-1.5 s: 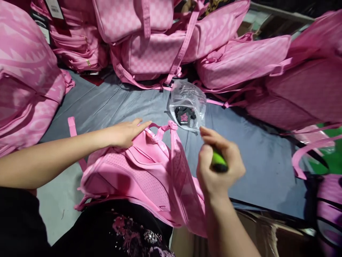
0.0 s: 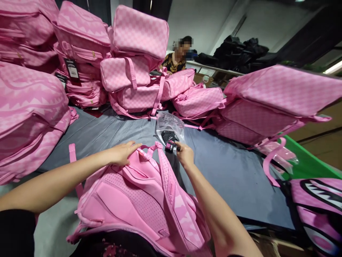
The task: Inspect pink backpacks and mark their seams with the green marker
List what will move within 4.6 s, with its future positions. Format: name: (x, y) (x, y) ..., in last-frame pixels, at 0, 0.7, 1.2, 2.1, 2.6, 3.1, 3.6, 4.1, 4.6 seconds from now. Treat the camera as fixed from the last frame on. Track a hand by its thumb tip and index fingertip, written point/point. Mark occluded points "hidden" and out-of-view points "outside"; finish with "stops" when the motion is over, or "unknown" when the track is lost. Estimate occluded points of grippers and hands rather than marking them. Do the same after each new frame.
green marker: hidden (169, 182) (148, 176) (121, 169) (143, 166) (164, 191) (160, 191) (142, 187) (145, 186)
pink patterned backpack: (136, 196) (136, 208) (136, 203) (132, 199) (133, 212) (148, 212) (143, 216) (138, 207) (136, 207)
black and pink tag: (172, 147) (146, 168) hidden hidden hidden hidden hidden hidden hidden
left hand: (129, 162)/(142, 144) (142, 165)/(145, 166) (119, 181)/(115, 154) (115, 175)/(113, 156) (114, 173)/(111, 153) (126, 186)/(124, 161) (134, 186)/(135, 179) (129, 185)/(133, 179) (123, 184)/(119, 158)
right hand: (177, 148)/(173, 143) (160, 169)/(155, 168) unknown

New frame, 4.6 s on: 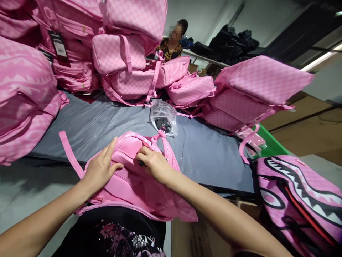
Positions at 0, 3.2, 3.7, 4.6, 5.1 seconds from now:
green marker: (142, 163) (175, 152) (167, 166) (182, 169) (169, 160)
pink patterned backpack: (134, 180) (223, 145) stops
pink patterned backpack: (26, 86) (110, 131) (134, 163) (139, 171) (137, 167)
right hand: (140, 163)/(137, 163) (163, 147)/(162, 143) (149, 159)/(146, 156) (170, 164)/(174, 166) (161, 157)/(166, 157)

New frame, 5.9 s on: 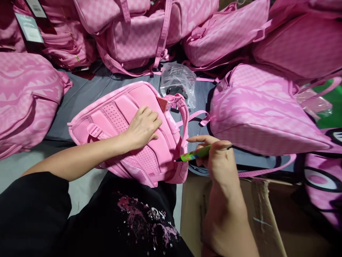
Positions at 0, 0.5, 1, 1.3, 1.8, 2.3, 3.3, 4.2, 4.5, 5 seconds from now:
green marker: (199, 153) (191, 134) (187, 133) (186, 133) (195, 139) (189, 141) (167, 124) (158, 145) (156, 125) (151, 120)
pink patterned backpack: (131, 134) (129, 131) (125, 130) (126, 131) (129, 134) (130, 134) (127, 144) (131, 150) (132, 149) (131, 145)
left hand: (159, 135)/(156, 125) (162, 131)/(159, 131) (163, 129)/(158, 130) (163, 129)/(158, 130) (159, 134)/(155, 127) (153, 124)/(149, 127) (146, 137)/(140, 134) (135, 125)/(154, 92) (140, 122)/(157, 92) (136, 123)/(152, 94)
right hand: (221, 140)/(188, 140) (175, 129)/(179, 133) (170, 129)/(175, 132) (168, 129)/(173, 131) (180, 131)/(184, 134) (172, 135)/(176, 135) (155, 122)/(164, 109) (148, 136)/(149, 129) (147, 128)/(154, 113) (145, 128)/(150, 112)

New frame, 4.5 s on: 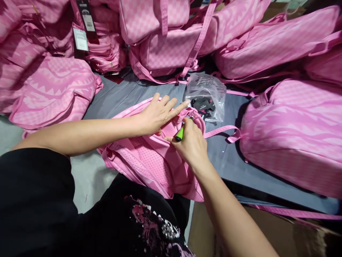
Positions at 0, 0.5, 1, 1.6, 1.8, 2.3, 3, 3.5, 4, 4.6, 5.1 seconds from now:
green marker: (181, 133) (174, 127) (172, 126) (174, 127) (175, 127) (179, 131) (169, 132) (170, 132) (169, 132) stops
pink patterned backpack: (152, 153) (151, 149) (152, 148) (153, 148) (154, 146) (157, 144) (154, 146) stops
left hand: (164, 128)/(187, 101) (159, 129)/(181, 102) (162, 123)/(180, 104) (161, 120)/(179, 105) (158, 120)/(175, 104) (156, 121)/(172, 102) (157, 117)/(171, 102) (156, 117)/(171, 103) (155, 115)/(167, 99) (154, 111)/(167, 99) (153, 112)/(166, 100)
right hand: (170, 135)/(180, 121) (167, 135)/(175, 119) (166, 130)/(174, 117) (168, 132)/(173, 118) (168, 131)/(173, 117) (171, 129)/(176, 119) (164, 131)/(160, 126) (165, 130)/(158, 128) (164, 133)/(156, 128) (164, 133)/(158, 128) (162, 130)/(156, 126)

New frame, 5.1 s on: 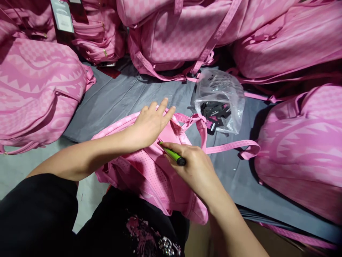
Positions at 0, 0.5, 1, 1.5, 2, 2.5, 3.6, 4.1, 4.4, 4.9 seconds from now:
green marker: (172, 154) (173, 154) (160, 171) (146, 172) (152, 168) (154, 163) (144, 145) (147, 145) stops
pink patterned backpack: (152, 168) (153, 170) (150, 180) (145, 187) (149, 188) (148, 183) (147, 168) (146, 166) (147, 166) (146, 163)
left hand: (154, 124)/(172, 108) (154, 127)/(172, 108) (138, 141)/(161, 110) (122, 142)/(156, 105) (125, 140)/(149, 104) (126, 134)/(146, 100) (132, 127)/(151, 101) (133, 127)/(151, 101) stops
right hand: (166, 151)/(158, 144) (167, 153)/(160, 146) (151, 169)/(149, 157) (138, 173)/(136, 163) (144, 169)/(141, 160) (146, 162)/(144, 152) (141, 146)/(136, 135) (144, 147)/(139, 136) (144, 147)/(137, 135) (143, 146)/(136, 135)

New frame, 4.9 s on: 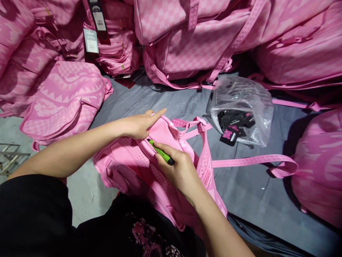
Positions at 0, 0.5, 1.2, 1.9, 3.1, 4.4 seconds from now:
green marker: (161, 153) (159, 151) (276, 149) hidden hidden hidden
pink patterned backpack: (158, 171) (158, 173) (152, 167) (154, 170) (151, 181) (146, 160)
black and pink tag: (229, 136) (229, 136) (229, 136) (244, 131) hidden hidden
left hand: (148, 133)/(165, 111) (147, 133)/(164, 110) (149, 131)/(163, 109) (149, 131)/(164, 109) (140, 148)/(136, 122) (147, 148)/(141, 120)
right hand: (156, 154)/(149, 142) (155, 153)/(148, 141) (261, 138)/(257, 135) (250, 137)/(243, 139) (163, 152)/(159, 156) (152, 135)/(150, 131)

